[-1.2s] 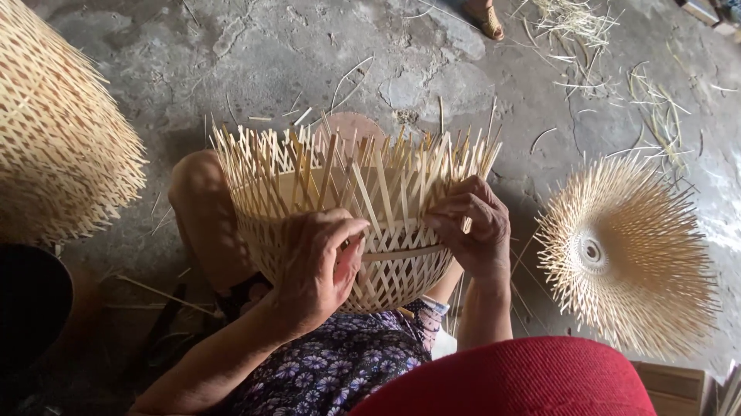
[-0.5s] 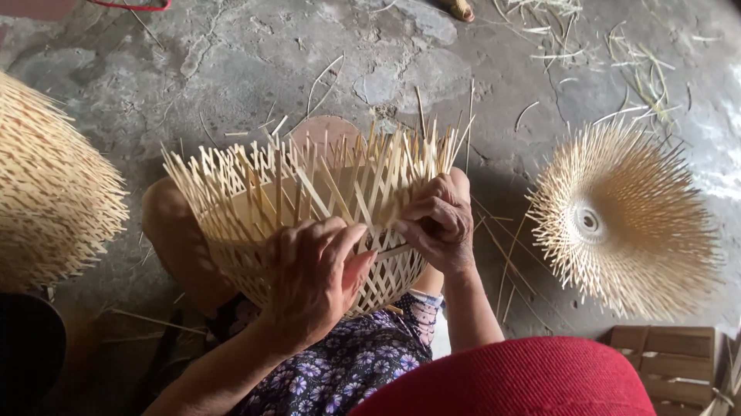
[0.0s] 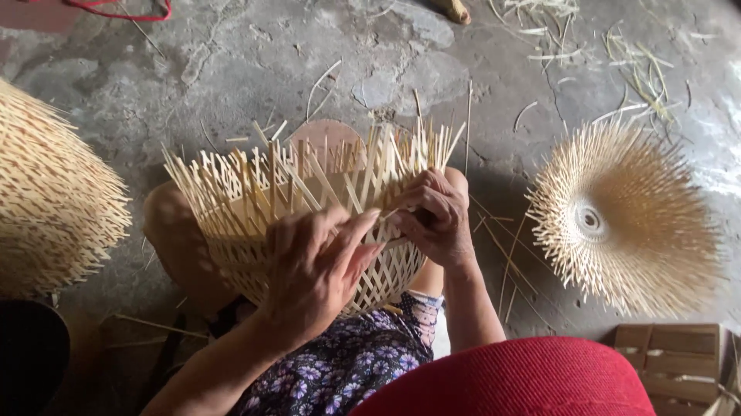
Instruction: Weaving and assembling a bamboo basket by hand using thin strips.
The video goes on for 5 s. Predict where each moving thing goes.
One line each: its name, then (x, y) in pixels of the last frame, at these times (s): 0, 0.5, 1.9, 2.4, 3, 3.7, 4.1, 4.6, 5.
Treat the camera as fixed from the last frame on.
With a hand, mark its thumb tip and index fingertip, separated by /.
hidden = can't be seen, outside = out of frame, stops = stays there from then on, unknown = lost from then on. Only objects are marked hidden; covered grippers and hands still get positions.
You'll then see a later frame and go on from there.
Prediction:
left hand: (381, 247)/(368, 214) (370, 214)/(354, 217) (315, 244)/(302, 236) (314, 288)/(288, 259) (310, 298)/(289, 257) (343, 255)/(302, 228) (341, 260)/(308, 239) (328, 239)/(312, 235) (318, 232)/(304, 231)

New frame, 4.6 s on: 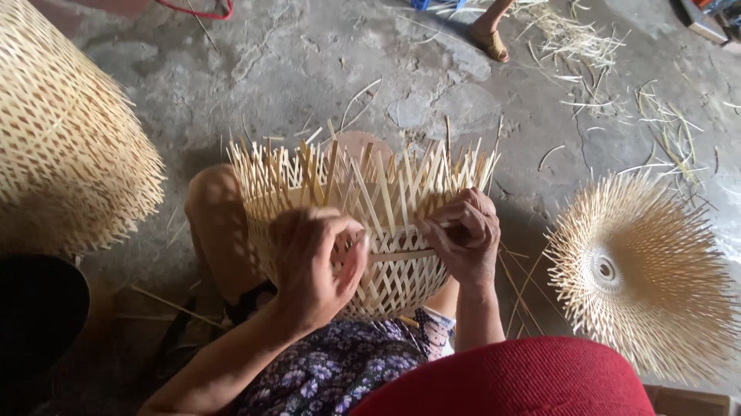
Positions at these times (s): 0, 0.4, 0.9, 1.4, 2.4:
left hand: (366, 237)/(354, 229) (358, 228)/(348, 224) (378, 211)/(339, 135) (388, 211)/(378, 178) (407, 208)/(400, 172)

